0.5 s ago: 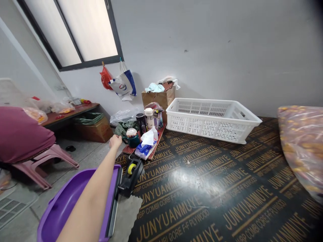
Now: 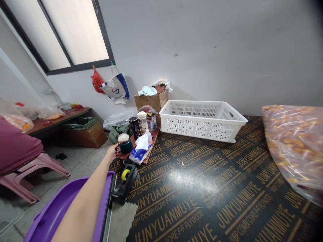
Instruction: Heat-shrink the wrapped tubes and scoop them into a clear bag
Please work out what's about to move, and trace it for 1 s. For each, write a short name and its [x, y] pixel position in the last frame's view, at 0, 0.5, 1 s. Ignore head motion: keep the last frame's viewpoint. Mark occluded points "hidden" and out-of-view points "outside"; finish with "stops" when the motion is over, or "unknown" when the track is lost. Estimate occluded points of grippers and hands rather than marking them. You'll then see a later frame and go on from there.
dark green lidded mug: [126, 149] [126, 161] hidden

